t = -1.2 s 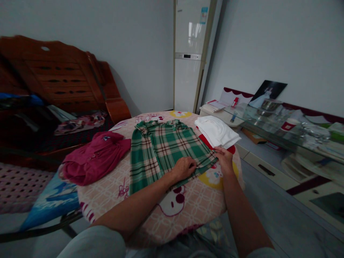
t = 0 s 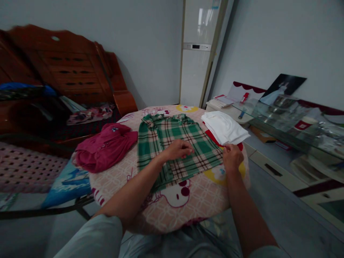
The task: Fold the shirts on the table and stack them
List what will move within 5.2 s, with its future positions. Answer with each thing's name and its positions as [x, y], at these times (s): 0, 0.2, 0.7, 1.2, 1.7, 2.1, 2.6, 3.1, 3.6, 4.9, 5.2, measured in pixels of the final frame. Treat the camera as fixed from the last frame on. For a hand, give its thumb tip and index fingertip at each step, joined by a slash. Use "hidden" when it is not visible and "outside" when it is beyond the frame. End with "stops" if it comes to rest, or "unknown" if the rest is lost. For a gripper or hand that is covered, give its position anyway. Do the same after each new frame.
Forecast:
left hand: [193, 154]/[193, 157] [184, 156]/[182, 158] [183, 159]/[182, 161] [182, 159]/[180, 160] [181, 154]/[179, 156] [177, 147]/[174, 150] [161, 141]/[163, 140] [163, 139]/[160, 136] [166, 138]/[162, 130] unknown
right hand: [224, 148]/[222, 147] [193, 161]/[193, 165] [178, 178]/[179, 183] [178, 184]/[178, 187] [174, 183]/[176, 188] [171, 184]/[174, 189] [172, 177]/[171, 182] [171, 176]/[171, 180] [198, 150]/[196, 149] [218, 149]/[217, 150] [218, 146]/[216, 148]

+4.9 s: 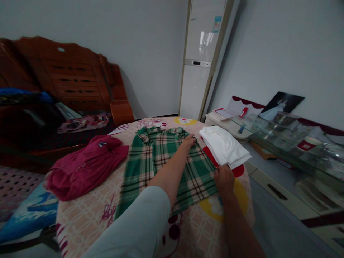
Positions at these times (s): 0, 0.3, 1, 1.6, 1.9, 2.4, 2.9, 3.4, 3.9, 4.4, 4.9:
green plaid shirt: [166, 166] [166, 166] [162, 170] [160, 170] [161, 170] [161, 170] [159, 172] [161, 172] [161, 171] stops
right hand: [218, 170]/[216, 171] [217, 167]/[216, 169] [180, 190]/[174, 187] [184, 176]/[182, 179] [196, 174]/[197, 178] [195, 180]/[198, 184] [191, 174]/[192, 178] [160, 192]/[163, 195] [159, 194]/[161, 196] [157, 196]/[159, 197] [163, 185]/[163, 188]

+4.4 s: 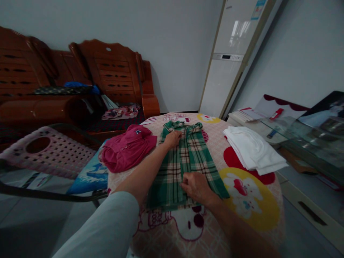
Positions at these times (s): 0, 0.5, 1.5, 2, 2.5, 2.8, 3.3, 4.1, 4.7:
green plaid shirt: [184, 163] [184, 161] [184, 162] [183, 163] [183, 161] [184, 163] [184, 159] [184, 155] [183, 145]
left hand: [179, 138]/[181, 138] [179, 145]/[181, 136] [184, 138]/[189, 138] [186, 140]/[189, 137] [182, 174]/[179, 176] [181, 206]/[183, 199] [185, 200]/[184, 194] [170, 183]/[179, 185] [171, 135]/[177, 131]
right hand: [181, 184]/[183, 186] [189, 176]/[189, 178] [197, 172]/[197, 173] [192, 174]/[193, 168] [207, 188]/[197, 183] [208, 201]/[196, 191] [200, 191]/[198, 191] [214, 181]/[205, 182] [204, 144]/[200, 141]

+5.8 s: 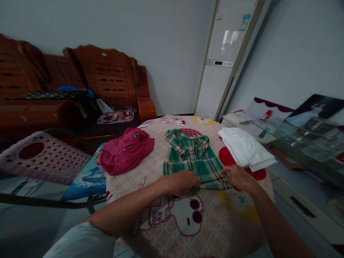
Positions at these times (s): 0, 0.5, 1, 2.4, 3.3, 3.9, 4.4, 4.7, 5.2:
green plaid shirt: [193, 161] [194, 177] [191, 180] [191, 181] [191, 182] [190, 181] [191, 182] [192, 182] [195, 180]
left hand: [190, 187]/[196, 190] [186, 144]/[190, 143] [178, 131]/[175, 132] [171, 132]/[171, 133] [174, 138]/[177, 136] [171, 130]/[172, 130] [172, 131]/[172, 128] [173, 133]/[170, 131] [171, 130]/[170, 130]
right hand: [230, 180]/[222, 175] [214, 151]/[211, 151] [198, 139]/[200, 136] [211, 140]/[210, 140] [211, 139]/[210, 140] [210, 139]/[209, 139] [209, 137]/[208, 134] [201, 139]/[204, 138] [202, 132]/[204, 133]

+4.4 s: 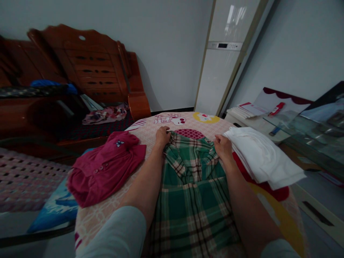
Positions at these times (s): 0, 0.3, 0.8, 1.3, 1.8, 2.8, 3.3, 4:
green plaid shirt: [193, 196] [194, 195] [198, 192] [200, 193] [198, 191] [194, 194] stops
left hand: [169, 133]/[169, 129] [169, 135]/[166, 132] [167, 132]/[166, 131] [166, 133]/[166, 133] [165, 129]/[166, 130] [161, 139]/[162, 133] [166, 139]/[168, 133] [169, 130]/[170, 125]
right hand: [215, 140]/[213, 136] [205, 142]/[208, 141] [205, 134]/[208, 135] [210, 141]/[209, 141] [212, 129]/[211, 129] [211, 154]/[213, 156] [214, 153]/[218, 158] [185, 158]/[182, 157]

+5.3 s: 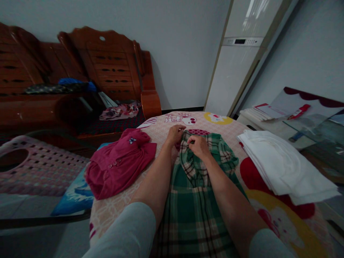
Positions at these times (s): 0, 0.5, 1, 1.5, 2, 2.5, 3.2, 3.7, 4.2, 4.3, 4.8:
left hand: [181, 131]/[186, 128] [183, 132]/[188, 129] [185, 135]/[190, 132] [184, 135]/[188, 134] [181, 135]/[185, 134] [180, 136]/[185, 134] [175, 131]/[175, 128] [178, 130]/[178, 127] [180, 131]/[177, 133] [179, 131]/[177, 136] [176, 133]/[175, 132]
right hand: [191, 146]/[187, 144] [206, 134]/[204, 140] [204, 148]/[207, 151] [208, 141]/[208, 141] [208, 153]/[209, 152] [210, 152]/[210, 150] [205, 144]/[204, 139] [207, 143]/[205, 141] [205, 144]/[204, 142] [205, 144]/[204, 142] [203, 142]/[202, 138]

